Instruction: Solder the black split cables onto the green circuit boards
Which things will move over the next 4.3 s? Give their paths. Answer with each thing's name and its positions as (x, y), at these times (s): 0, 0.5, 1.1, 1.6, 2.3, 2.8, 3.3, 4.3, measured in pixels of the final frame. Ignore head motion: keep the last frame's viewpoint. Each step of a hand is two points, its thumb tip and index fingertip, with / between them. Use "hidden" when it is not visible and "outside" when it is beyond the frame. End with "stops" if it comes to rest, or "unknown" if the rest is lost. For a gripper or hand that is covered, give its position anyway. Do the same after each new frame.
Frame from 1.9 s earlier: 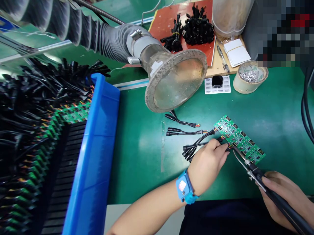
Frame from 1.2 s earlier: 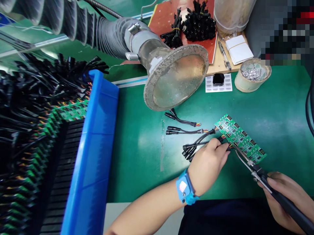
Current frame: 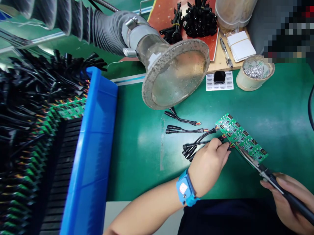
soldering iron: (274, 181) (269, 184) (268, 184) (267, 183) (265, 183) (268, 181) (271, 179) (265, 183)
right hand: (273, 192)/(274, 186) (266, 189)/(265, 179) (264, 190)/(262, 179) stops

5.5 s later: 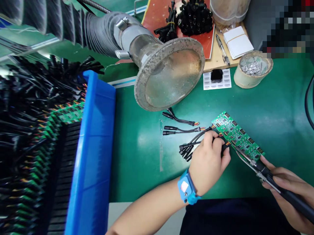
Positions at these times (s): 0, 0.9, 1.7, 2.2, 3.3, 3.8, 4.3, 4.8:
soldering iron: (270, 179) (269, 181) (269, 169) hidden (275, 160) (274, 186) (267, 186) (268, 186)
black split cable: (224, 148) (224, 148) (222, 140) stops
black split cable: (183, 131) (183, 131) (182, 130) (190, 125) (226, 172) (227, 156) (228, 153) (229, 152)
left hand: (225, 150)/(223, 145) (226, 149)/(223, 146) (212, 134)/(210, 132) (194, 129)/(193, 127) (242, 161)/(232, 154) (232, 159)/(234, 153) (232, 156)/(233, 149) (231, 155)/(233, 149)
right hand: (270, 189)/(270, 183) (268, 186)/(264, 184) (267, 181)/(266, 175) unknown

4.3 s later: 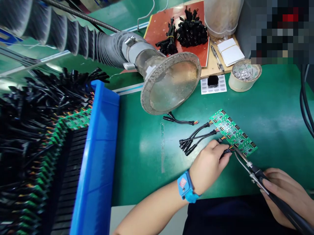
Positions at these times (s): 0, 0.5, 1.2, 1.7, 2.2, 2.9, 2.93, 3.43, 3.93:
soldering iron: (264, 182) (265, 183) (265, 182) (269, 183) (269, 178) (265, 181) (265, 181) (268, 182) (265, 180)
right hand: (264, 188)/(261, 182) (263, 190)/(259, 186) (262, 191)/(260, 185) (266, 190)/(261, 185) (270, 190)/(268, 180) (263, 191)/(259, 184) (263, 191)/(259, 184) (267, 193)/(262, 186) (263, 190)/(259, 183)

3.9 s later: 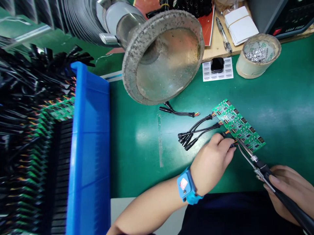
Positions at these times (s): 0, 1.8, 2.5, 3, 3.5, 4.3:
soldering iron: (271, 178) (282, 180) (275, 177) (276, 178) (276, 155) (278, 175)
left hand: (233, 150)/(235, 142) (233, 148)/(232, 139) (238, 143)/(233, 138) (237, 143)/(233, 141) (235, 147)/(236, 139) (236, 144)/(234, 142)
right hand: (267, 186)/(265, 181) (284, 190)/(282, 193) (271, 185)/(266, 181) (274, 186)/(271, 184) (272, 165)/(278, 154) (287, 189)/(281, 183)

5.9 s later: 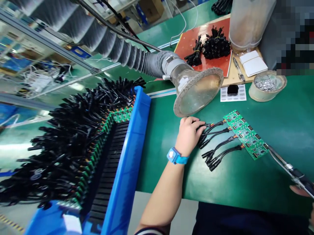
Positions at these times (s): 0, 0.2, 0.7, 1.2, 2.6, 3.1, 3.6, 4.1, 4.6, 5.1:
soldering iron: hidden hidden (288, 160) (282, 163) hidden (286, 198) (293, 197) (284, 196) (285, 195) (289, 194)
black split cable: (200, 127) (203, 124) (252, 174) (251, 176) (239, 161) stops
left hand: (204, 127)/(204, 123) (207, 126)/(208, 122) (260, 167)/(258, 171) (262, 168)/(258, 171) (247, 161)/(245, 156) (246, 161)/(245, 156) (246, 159)/(245, 155) stops

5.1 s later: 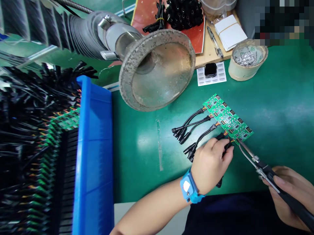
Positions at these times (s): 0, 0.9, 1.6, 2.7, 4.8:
black split cable: (224, 152) (225, 153) (225, 152) (222, 164) (231, 142)
right hand: (272, 187)/(273, 179) (269, 185)/(266, 177) (269, 185)/(264, 175) unknown

